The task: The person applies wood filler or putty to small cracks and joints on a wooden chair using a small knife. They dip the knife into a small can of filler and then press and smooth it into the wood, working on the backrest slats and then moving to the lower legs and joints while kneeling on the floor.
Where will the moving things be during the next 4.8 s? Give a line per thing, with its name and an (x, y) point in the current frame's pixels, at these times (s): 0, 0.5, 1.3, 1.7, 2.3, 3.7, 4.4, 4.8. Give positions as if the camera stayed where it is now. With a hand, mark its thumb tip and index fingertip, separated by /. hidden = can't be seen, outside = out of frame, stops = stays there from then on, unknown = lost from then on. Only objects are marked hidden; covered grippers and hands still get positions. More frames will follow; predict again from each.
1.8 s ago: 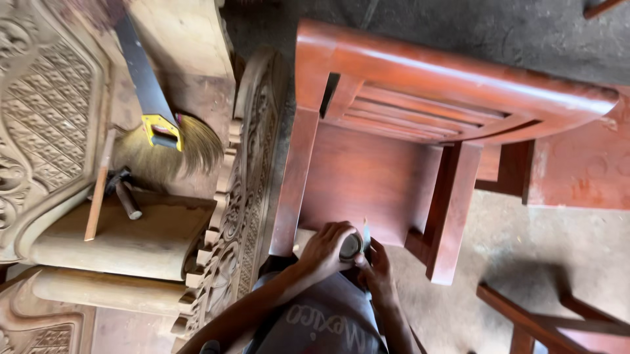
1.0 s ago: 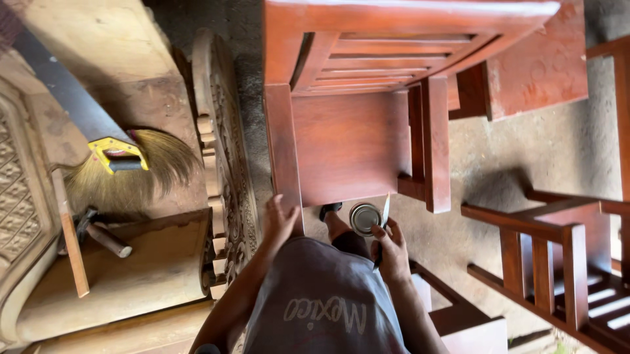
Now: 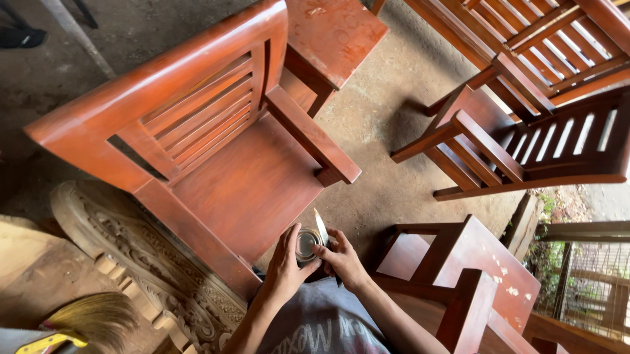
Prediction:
small yellow-labelled can of wood filler: (307, 245) (290, 244) (338, 203) (357, 195) (368, 194) (347, 211) (257, 160) (239, 160)
small knife with black-wrapped handle: (326, 241) (364, 216) (426, 153) (424, 165) (424, 164) (378, 164) (297, 155) (264, 139)
round metal can lid: (306, 245) (280, 246) (330, 208) (351, 199) (363, 199) (343, 217) (253, 164) (235, 161)
left hand: (320, 261)/(297, 222) (299, 253)/(277, 228) (346, 209)/(320, 201) (365, 200)/(340, 191) (377, 203)/(352, 190) (357, 216)/(330, 210) (265, 170)/(246, 152) (245, 167)/(231, 152)
right hand: (315, 247)/(323, 229) (360, 216)/(362, 209) (425, 148)/(417, 150) (426, 159)/(418, 162) (424, 159)/(417, 162) (380, 164)/(373, 165) (299, 155)/(296, 152) (266, 138)/(263, 133)

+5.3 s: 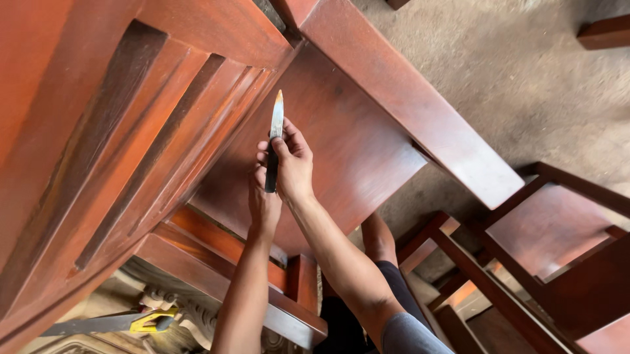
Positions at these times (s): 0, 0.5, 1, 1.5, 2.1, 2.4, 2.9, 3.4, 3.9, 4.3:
small yellow-labelled can of wood filler: (278, 183) (282, 177) (285, 172) (284, 172) (281, 178) stops
small knife with black-wrapped handle: (275, 141) (267, 124) (265, 113) (267, 108) (271, 114) (265, 103) (272, 108) (262, 102) (265, 103) (260, 101)
left hand: (281, 175)/(268, 166) (270, 182)/(269, 166) (275, 187)/(266, 171) (274, 188)/(265, 173) (274, 189)/(265, 173) (274, 187)/(265, 171) (274, 190)/(265, 173) stops
right hand: (277, 138)/(277, 118) (272, 119)/(275, 102) (266, 108)/(274, 90) (270, 106)/(280, 87) (262, 121)/(274, 103) (256, 113)/(270, 94) (264, 113)/(275, 94) (254, 113)/(269, 93) (258, 111)/(273, 90) (251, 113)/(268, 91)

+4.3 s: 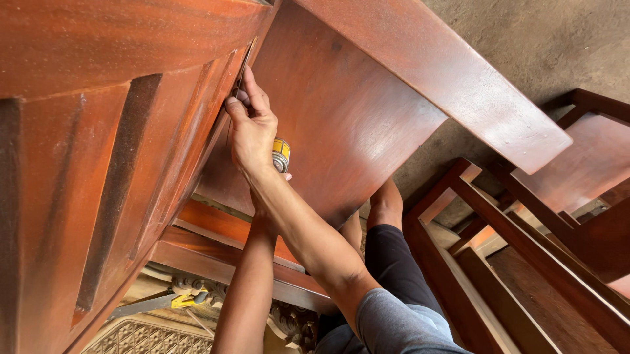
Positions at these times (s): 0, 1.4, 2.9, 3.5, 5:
small yellow-labelled can of wood filler: (280, 154) (284, 150) (269, 187) (315, 289) (227, 349)
small knife with black-wrapped handle: (239, 84) (247, 81) (370, 193) (342, 247) (190, 272)
round metal can lid: (279, 162) hidden (271, 190) (323, 293) (237, 346)
left hand: (277, 175)/(265, 157) (276, 178)/(264, 157) (287, 195)/(257, 184) (341, 287)/(305, 299) (245, 329)/outside
right hand: (232, 101)/(247, 70) (246, 94)/(256, 63) (369, 198)/(370, 178) (328, 269)/(333, 238) (209, 273)/(178, 276)

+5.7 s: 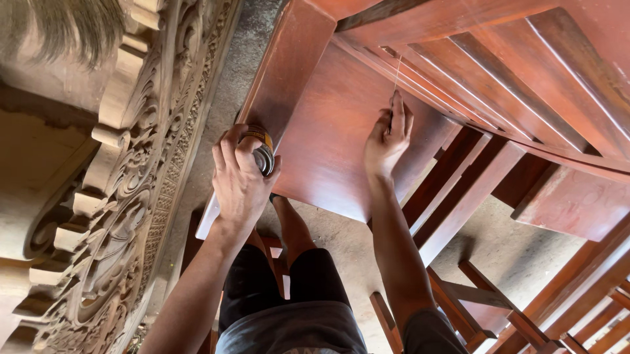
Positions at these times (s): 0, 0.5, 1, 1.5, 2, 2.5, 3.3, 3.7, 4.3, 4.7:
small yellow-labelled can of wood filler: (258, 148) (263, 143) (260, 156) (289, 157) (270, 143) (274, 131) (275, 132) (277, 129) stops
small knife with black-wrapped handle: (394, 96) (355, 163) (336, 187) (323, 164) (395, 161) (398, 82) (398, 80) (398, 79) (388, 80) (393, 76)
round metal can lid: (261, 160) (254, 163) (235, 177) (276, 181) (255, 165) (274, 135) stops
left hand: (275, 158)/(252, 137) (290, 177)/(244, 151) (278, 186)/(210, 160) (287, 173)/(270, 149) (275, 168)/(251, 127) (302, 137)/(284, 113) (293, 132)/(284, 108) stops
right hand: (390, 119)/(399, 94) (365, 171)/(366, 153) (344, 197)/(346, 179) (328, 173)/(324, 163) (380, 151)/(379, 145) (405, 99)/(397, 81) (405, 85)/(392, 69) (403, 89)/(392, 73) (393, 86)/(382, 71) (396, 81)/(386, 72)

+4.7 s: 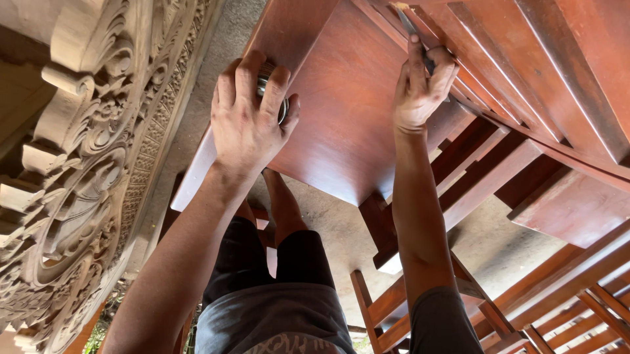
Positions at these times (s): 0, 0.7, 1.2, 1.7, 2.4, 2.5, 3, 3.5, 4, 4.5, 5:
small yellow-labelled can of wood filler: (272, 89) (269, 92) (269, 94) (270, 94) (270, 93) (270, 95) (272, 95) (270, 94) (272, 98) (279, 107) (293, 118)
small knife with black-wrapped handle: (420, 46) (404, 55) (408, 51) (410, 47) (412, 52) (406, 53) (404, 54) (425, 73) (420, 66) (339, 188) (382, 183)
round metal can lid: (271, 95) (269, 98) (269, 100) (270, 100) (269, 99) (270, 101) (271, 101) (270, 100) (271, 103) (275, 113) (285, 120)
left hand: (290, 96)/(282, 70) (290, 95)/(280, 67) (292, 98)/(281, 70) (291, 97)/(280, 69) (290, 95)/(280, 69) (290, 95)/(280, 69) (290, 96)/(280, 70) (289, 95)/(279, 72) (292, 102)/(286, 77) (299, 108)/(291, 82) (305, 112)/(303, 91)
right hand: (422, 53)/(413, 39) (410, 70)/(405, 46) (410, 67)/(407, 40) (415, 60)/(408, 40) (413, 67)/(410, 43) (413, 66)/(405, 41) (405, 70)/(398, 40) (430, 92)/(439, 66) (429, 77)/(437, 47) (341, 186)/(341, 175) (380, 188)/(387, 171)

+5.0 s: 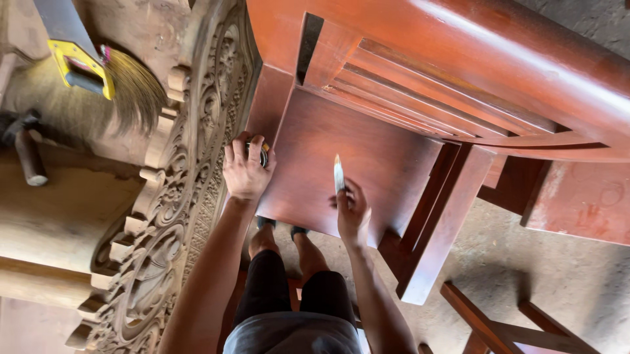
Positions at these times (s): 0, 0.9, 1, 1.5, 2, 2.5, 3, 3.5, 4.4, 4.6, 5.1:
small knife with black-wrapped handle: (341, 188) (319, 104) (327, 101) (342, 107) (345, 106) (351, 102) (350, 102) (356, 102) (351, 107) (353, 103) (343, 109)
right hand: (339, 192)/(342, 179) (309, 115)/(319, 98) (318, 108)/(326, 90) (342, 119)/(342, 99) (344, 113)/(338, 94) (353, 114)/(343, 93) (351, 108)/(339, 90) (358, 113)/(345, 95) (351, 112)/(337, 93) (356, 111)/(343, 89) (353, 125)/(347, 99)

